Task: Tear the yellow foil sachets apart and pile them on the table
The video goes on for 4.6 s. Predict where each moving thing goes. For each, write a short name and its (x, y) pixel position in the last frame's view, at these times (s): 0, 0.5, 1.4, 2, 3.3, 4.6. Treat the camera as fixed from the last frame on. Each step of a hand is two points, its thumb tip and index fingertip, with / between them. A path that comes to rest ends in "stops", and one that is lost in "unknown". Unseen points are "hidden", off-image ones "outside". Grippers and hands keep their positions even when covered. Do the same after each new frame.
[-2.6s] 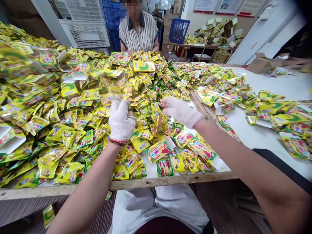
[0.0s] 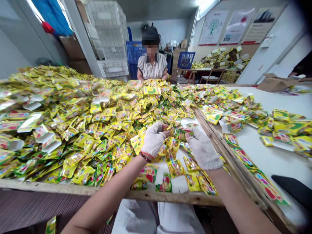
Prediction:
yellow-green watermelon-print carton: (146, 174) (146, 174) (146, 174) (146, 174) (159, 133) (163, 138)
small bunch of green and yellow sachets: (180, 133) (167, 133) (170, 130) (167, 134) (175, 130) (175, 136)
left hand: (170, 133)/(168, 130) (165, 132)/(161, 136) (164, 132)/(160, 137) (168, 136)/(162, 136) (157, 143)/(157, 129) (160, 147)/(161, 133)
right hand: (180, 131)/(178, 129) (170, 134)/(169, 134) (170, 131)/(170, 131) (166, 136)/(165, 132) (174, 127)/(172, 127) (174, 136)/(167, 133)

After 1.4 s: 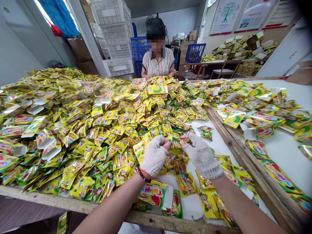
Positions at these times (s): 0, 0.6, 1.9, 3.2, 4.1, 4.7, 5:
yellow-green watermelon-print carton: (154, 194) (154, 194) (166, 143) (171, 151) (173, 151) (169, 147) (169, 149)
small bunch of green and yellow sachets: (179, 140) (176, 144) (187, 138) (185, 147) (185, 143) (180, 142) hidden
left hand: (172, 143)/(167, 148) (178, 147)/(169, 146) (164, 153)/(163, 136) (167, 159)/(168, 142) (168, 160)/(172, 143) (168, 157)/(169, 139) (167, 157)/(170, 141)
right hand: (180, 140)/(180, 140) (175, 146)/(173, 140) (185, 136)/(182, 135) (185, 147)/(176, 143) (184, 144)/(182, 144) (184, 145)/(180, 145) (180, 151)/(177, 154)

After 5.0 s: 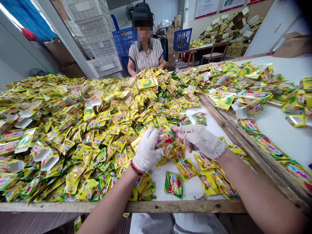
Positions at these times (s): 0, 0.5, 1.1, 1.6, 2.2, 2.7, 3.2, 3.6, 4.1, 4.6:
yellow-green watermelon-print carton: (164, 139) (160, 138) (178, 117) hidden hidden hidden hidden hidden hidden hidden
small bunch of yellow foil sachets: hidden hidden hidden hidden (169, 152) (168, 157) (179, 138) (177, 136) (170, 137) (178, 138)
left hand: (164, 147)/(165, 131) (165, 139)/(156, 132) (160, 135)/(155, 125) (146, 136)/(146, 139) (150, 144)/(146, 139) (141, 179)/(136, 175) (147, 138)/(146, 139) (153, 124)/(149, 123) (170, 138)/(167, 136) (153, 160)/(148, 162)
right hand: (175, 139)/(173, 142) (169, 140)/(175, 145) (195, 116)/(192, 120) (179, 155)/(172, 151) (181, 168)/(177, 160) (170, 156)/(168, 155) (178, 136)/(177, 135) (176, 135)/(173, 134) (172, 136)/(172, 136) (174, 136)/(170, 131)

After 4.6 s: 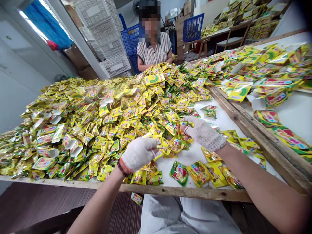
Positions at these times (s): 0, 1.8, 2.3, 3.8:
yellow-green watermelon-print carton: (156, 151) (171, 134) (173, 142) hidden
left hand: (161, 150)/(156, 151) (165, 141)/(169, 129) (168, 142)/(172, 127) (186, 145)/(184, 145)
right hand: (180, 128)/(177, 124) (182, 133)/(183, 135) (181, 141)/(181, 142) (192, 119)/(195, 116)

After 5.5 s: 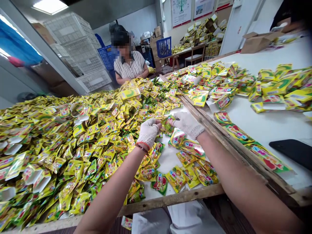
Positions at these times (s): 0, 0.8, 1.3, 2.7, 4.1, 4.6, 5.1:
yellow-green watermelon-print carton: (177, 138) (164, 130) (145, 135) (147, 145) (153, 128) hidden hidden
yellow-green watermelon-print carton: (193, 148) (178, 144) (150, 154) (167, 166) stops
small bunch of green and yellow sachets: (168, 125) (178, 114) (178, 112) (162, 129) hidden hidden hidden
small bunch of yellow foil sachets: hidden hidden hidden hidden hidden (185, 156) (164, 131)
left hand: (163, 124)/(161, 124) (170, 136)/(160, 129) (148, 138)/(141, 134) (154, 153)/(149, 142) (148, 138)/(145, 132) (162, 146)/(165, 147) (151, 129)/(149, 134)
right hand: (170, 122)/(174, 124) (174, 113)/(175, 114) (175, 112)/(176, 111) (159, 130)/(161, 130) (163, 123)/(167, 129) (188, 158)/(176, 153) (165, 128)/(169, 130)

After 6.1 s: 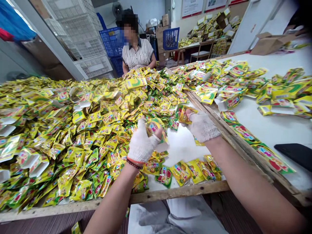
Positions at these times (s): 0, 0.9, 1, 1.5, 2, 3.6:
yellow-green watermelon-print carton: (156, 129) (168, 139) (171, 139) (161, 135) (163, 142) (178, 104)
small bunch of yellow foil sachets: (186, 114) (182, 119) (181, 119) (176, 126) (173, 132) hidden
left hand: (161, 133)/(147, 120) (169, 145)/(161, 136) (176, 145)/(166, 135) (165, 143)/(160, 133) (168, 151)/(163, 142) (157, 127)/(153, 125)
right hand: (184, 111)/(181, 112) (177, 113)/(176, 114) (178, 113)/(176, 114) (173, 122)/(174, 122) (169, 127)/(174, 131) (187, 111)/(188, 114)

